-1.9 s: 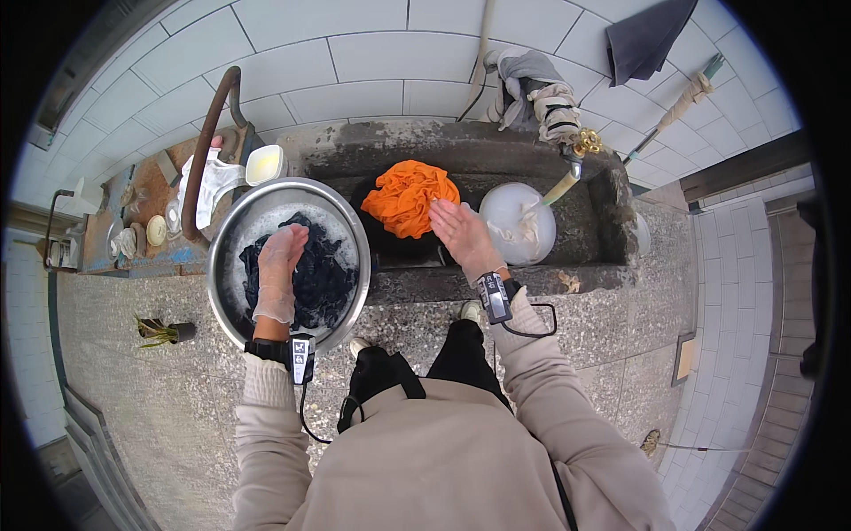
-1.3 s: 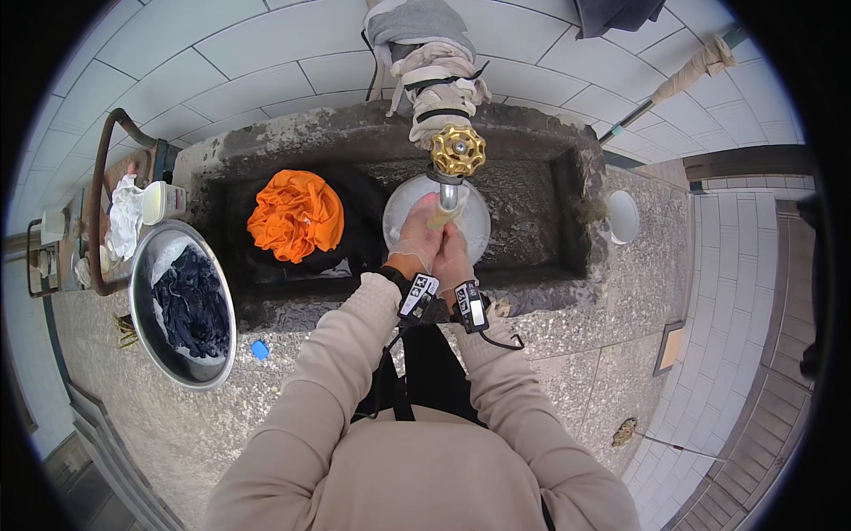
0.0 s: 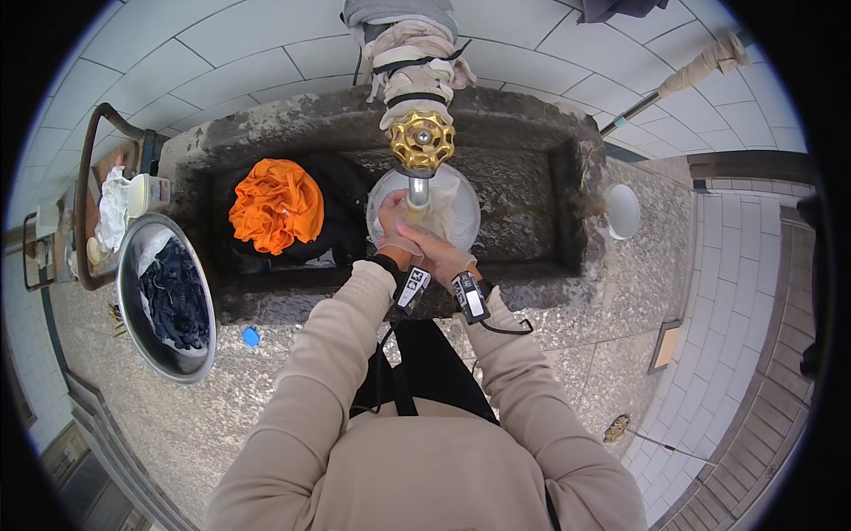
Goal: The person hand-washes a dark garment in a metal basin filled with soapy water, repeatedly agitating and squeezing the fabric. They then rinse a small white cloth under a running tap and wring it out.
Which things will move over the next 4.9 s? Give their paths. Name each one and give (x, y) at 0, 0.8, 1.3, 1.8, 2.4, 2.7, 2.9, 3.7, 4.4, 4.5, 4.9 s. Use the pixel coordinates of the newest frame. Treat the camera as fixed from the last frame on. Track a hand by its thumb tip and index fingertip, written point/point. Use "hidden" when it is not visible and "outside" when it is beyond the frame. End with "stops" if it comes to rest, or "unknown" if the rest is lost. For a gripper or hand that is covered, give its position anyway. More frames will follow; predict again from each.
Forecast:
small white cloth: (441, 208) (441, 208) (441, 208) (441, 208) hidden hidden hidden (428, 236) (437, 220) (419, 222) (412, 243)
left hand: (408, 196)/(411, 193) (364, 177)/(394, 175) (389, 178)/(400, 170) (394, 210)/(394, 209) (422, 242)/(424, 237) (420, 256)/(421, 245) (416, 258)/(418, 247) (388, 239)/(388, 232) (397, 224)/(396, 229) (391, 217)/(391, 221) (399, 229)/(400, 231)
right hand: (400, 226)/(389, 228) (409, 231)/(403, 237) (399, 249)/(392, 249) (411, 197)/(404, 185) (431, 180)/(414, 174) (421, 184)/(396, 185) (418, 182)/(389, 182) (428, 221)/(437, 216) (439, 221)/(446, 208) (418, 222)/(423, 205) (415, 229)/(414, 227)

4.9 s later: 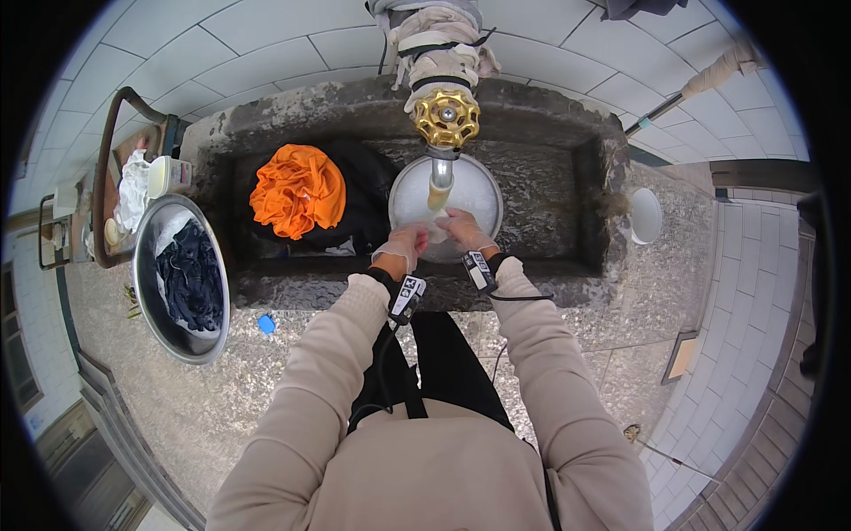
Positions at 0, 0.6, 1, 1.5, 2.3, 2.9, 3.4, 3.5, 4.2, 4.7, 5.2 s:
small white cloth: (433, 235) (454, 230) (434, 221) (436, 210) (439, 222) (432, 229) (431, 227) (431, 226) (431, 226) (432, 223) (432, 231)
left hand: (421, 220)/(422, 223) (447, 225)/(449, 226) (429, 212)/(428, 208) (419, 207)/(412, 202) (430, 208)/(424, 200) (411, 214)/(418, 207) (403, 209)/(417, 208) (405, 214)/(420, 212) (427, 225)/(415, 219) (420, 212)/(409, 199) (411, 210)/(414, 204)
right hand: (436, 221)/(435, 219) (463, 249)/(454, 236) (440, 207)/(439, 210) (455, 206)/(458, 205) (446, 216)/(451, 220) (447, 205)/(447, 211) (436, 201)/(435, 205) stops

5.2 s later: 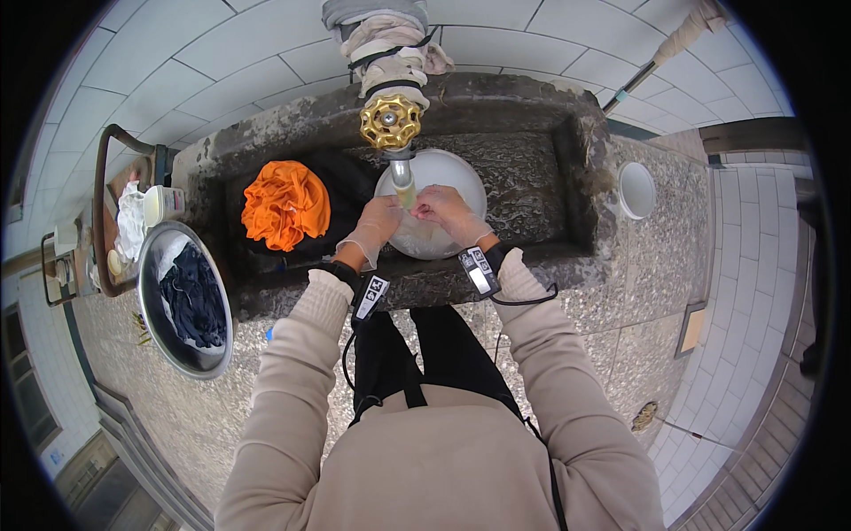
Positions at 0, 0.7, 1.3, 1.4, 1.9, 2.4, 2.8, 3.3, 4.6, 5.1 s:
small white cloth: (416, 228) (442, 202) (439, 215) (431, 212) (423, 222) (410, 222) (411, 225) (409, 212) (409, 222) (417, 226)
left hand: (396, 211)/(398, 204) (372, 203)/(383, 189) (438, 224)/(432, 209) (436, 222)/(427, 210) (410, 206)/(420, 202) (420, 210)/(411, 206) (406, 200)/(412, 203) (392, 192)/(390, 189) (406, 193)/(406, 189) (412, 233)/(412, 227)
right hand: (420, 196)/(418, 201) (453, 210)/(447, 197) (447, 191)/(432, 185) (444, 181)/(427, 179) (434, 206)/(431, 201) (424, 183)/(417, 189) (422, 193)/(419, 194) (428, 207)/(425, 202) (413, 215)/(413, 197) (447, 196)/(445, 193)

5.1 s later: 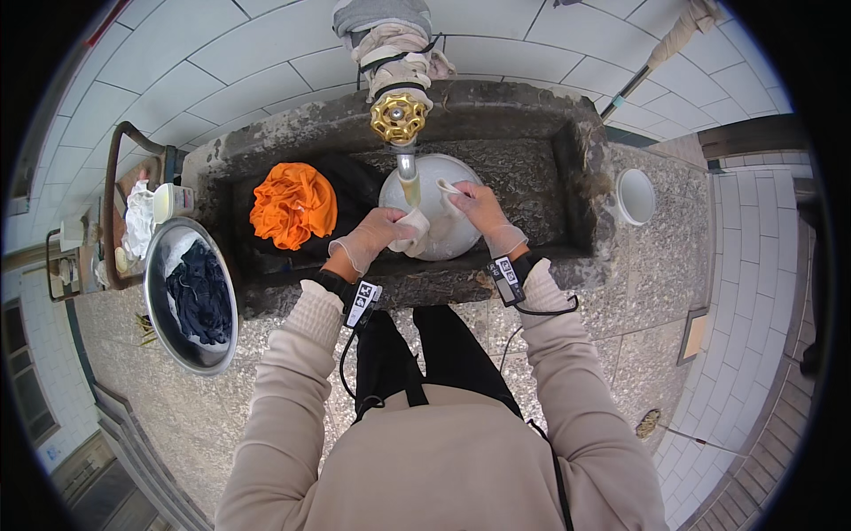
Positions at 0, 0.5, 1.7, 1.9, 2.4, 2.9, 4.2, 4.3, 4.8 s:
small white cloth: (420, 227) (436, 239) (386, 215) (387, 217) (383, 215) (420, 214) (410, 208) (426, 211) (433, 219)
left hand: (415, 233)/(415, 228) (430, 234)/(438, 217) (357, 198)/(374, 189) (361, 201)/(382, 188) (344, 208)/(357, 195) (394, 226)/(405, 218) (418, 205)/(430, 203) (423, 206)/(437, 209) (414, 195)/(434, 198)
right hand: (450, 198)/(447, 195) (432, 225)/(427, 223) (419, 212)/(423, 207) (421, 205)/(404, 210) (441, 205)/(417, 201) (412, 216)/(442, 189) (425, 207)/(432, 210) (423, 204)/(431, 211) (453, 194)/(448, 203)

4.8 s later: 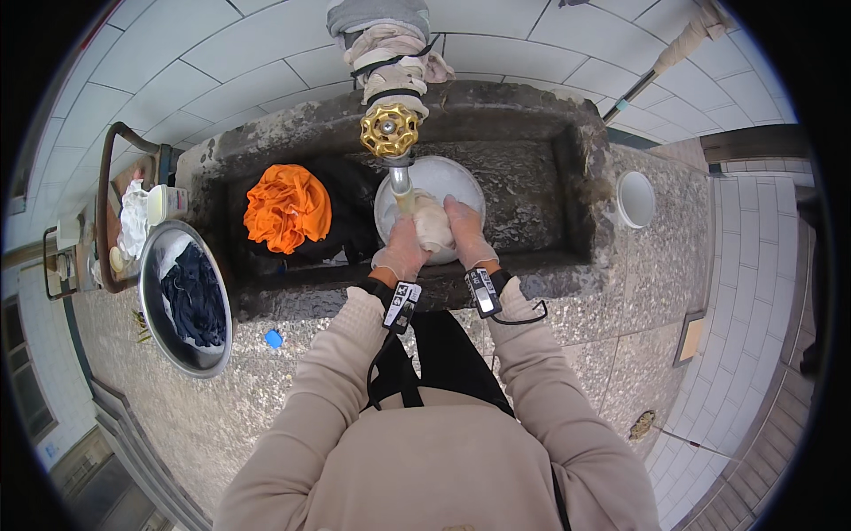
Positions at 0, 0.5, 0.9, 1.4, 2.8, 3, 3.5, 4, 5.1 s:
small white cloth: (429, 223) (412, 221) (417, 222) (403, 211) (425, 223) (435, 216) (401, 222) (407, 228) (421, 225)
left hand: (410, 199)/(430, 202) (385, 195)/(410, 195) (383, 200)/(415, 200) (398, 201)/(408, 198) (394, 211)/(396, 201) (403, 218)/(398, 216) (374, 211)/(407, 201) (394, 218)/(408, 205) (427, 241)/(423, 220)
right hand: (450, 198)/(444, 207) (421, 229)/(427, 207) (438, 217)/(449, 213) (431, 191)/(409, 196) (476, 195)/(462, 198) (460, 198)/(450, 186) (417, 218)/(415, 209) (430, 211)/(424, 208) (438, 212)/(417, 206)

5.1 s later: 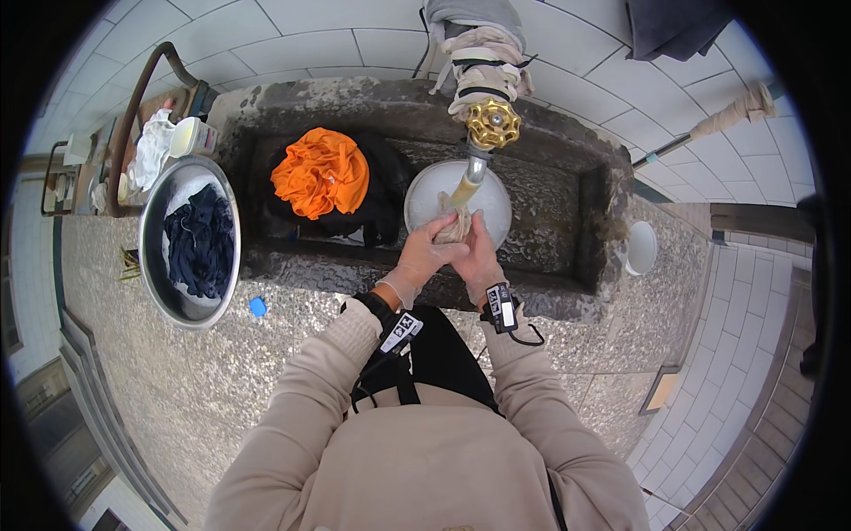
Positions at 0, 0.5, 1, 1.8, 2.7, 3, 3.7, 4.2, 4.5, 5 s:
small white cloth: (452, 223) (449, 224) (450, 224) (434, 220) (434, 226) (436, 228) (431, 215) (377, 226) (360, 222) (363, 235)
left hand: (458, 238)/(456, 218) (416, 212)/(434, 203) (426, 217)/(444, 210) (411, 204)/(428, 204) (419, 209)/(432, 212) (422, 212)/(435, 213) (398, 203)/(444, 208) (356, 210)/(380, 201) (338, 209)/(357, 196) (349, 216)/(368, 209)
right hand: (470, 214)/(450, 204) (472, 214)/(460, 209) (472, 214)/(455, 209) (465, 219)/(457, 215) (458, 215)/(453, 218) (453, 228)/(456, 224) (429, 224)/(438, 211) (383, 217)/(378, 213) (369, 153)/(386, 138) (215, 126)/(200, 132)

